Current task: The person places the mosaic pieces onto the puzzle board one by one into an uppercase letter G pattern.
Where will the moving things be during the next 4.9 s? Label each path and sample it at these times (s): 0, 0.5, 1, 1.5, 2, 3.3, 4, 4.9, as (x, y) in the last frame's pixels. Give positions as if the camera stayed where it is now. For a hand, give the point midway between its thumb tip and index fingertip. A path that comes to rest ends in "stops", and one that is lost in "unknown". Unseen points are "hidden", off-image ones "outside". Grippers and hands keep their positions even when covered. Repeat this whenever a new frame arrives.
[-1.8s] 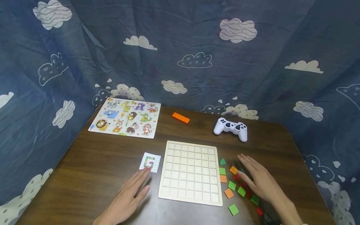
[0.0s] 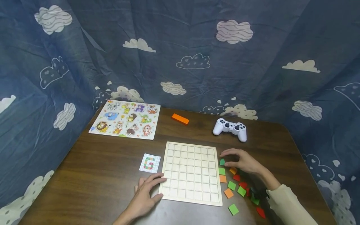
dark green quarter-circle tile: (222, 162) (222, 162) (222, 162) (222, 162) (223, 160) (196, 155) (186, 154) (179, 154)
right hand: (227, 159) (226, 160) (225, 161) (225, 161) (226, 161) (200, 155) (190, 154) (183, 153)

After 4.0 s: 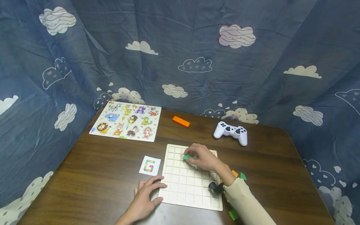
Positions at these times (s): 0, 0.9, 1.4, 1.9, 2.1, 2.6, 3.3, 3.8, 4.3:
dark green quarter-circle tile: (186, 157) (179, 157) stops
right hand: (191, 157) (184, 156) (183, 156) (183, 156) (182, 156) (182, 156) (182, 156) (186, 156) (206, 166)

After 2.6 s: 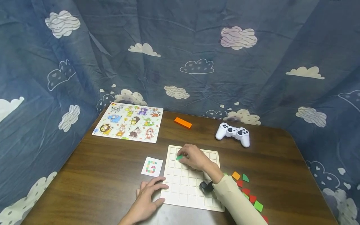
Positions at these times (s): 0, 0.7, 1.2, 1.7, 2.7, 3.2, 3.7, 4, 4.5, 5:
light green square tile: hidden hidden hidden (235, 191) (235, 191) (235, 191) (235, 190) (235, 190) (234, 188) (228, 183)
right hand: (184, 157) (184, 157) (188, 157) (208, 167) (237, 188) (237, 189) (237, 189) (237, 189) (236, 188) (231, 183)

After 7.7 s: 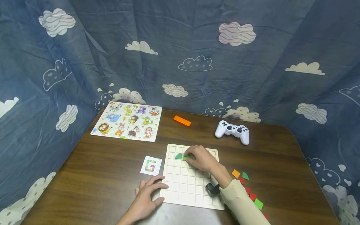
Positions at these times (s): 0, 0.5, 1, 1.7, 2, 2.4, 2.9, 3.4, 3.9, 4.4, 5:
orange square tile: (236, 173) (236, 173) (236, 173) (236, 173) (236, 173) (236, 173) (236, 173) (236, 174) (236, 174) (236, 172) (228, 170)
right hand: (191, 157) (190, 157) (190, 157) (195, 159) (206, 163) (225, 168) (236, 171) (237, 172) (238, 174) (238, 173) (231, 169)

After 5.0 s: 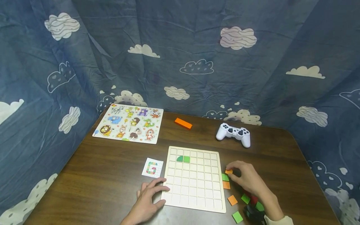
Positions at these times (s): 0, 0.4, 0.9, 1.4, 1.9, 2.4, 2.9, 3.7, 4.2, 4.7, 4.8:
orange square tile: (229, 172) (224, 169) (218, 167) (212, 166) (207, 165) (200, 162) (196, 161) (194, 161) stops
right hand: (232, 172) (227, 168) (220, 167) (215, 166) (209, 164) (203, 162) (200, 160) (198, 159) (197, 160) (203, 159) (206, 159)

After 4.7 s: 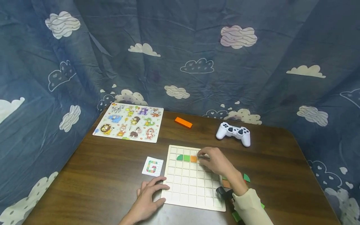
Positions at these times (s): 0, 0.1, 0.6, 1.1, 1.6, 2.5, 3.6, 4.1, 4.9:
dark green quarter-circle tile: (246, 178) (246, 178) (246, 178) (246, 178) (246, 178) (246, 175) (229, 167) (220, 165) (205, 160)
right hand: (203, 158) (206, 158) (222, 164) (242, 171) (249, 177) (248, 176) (231, 166) (223, 165) (208, 160)

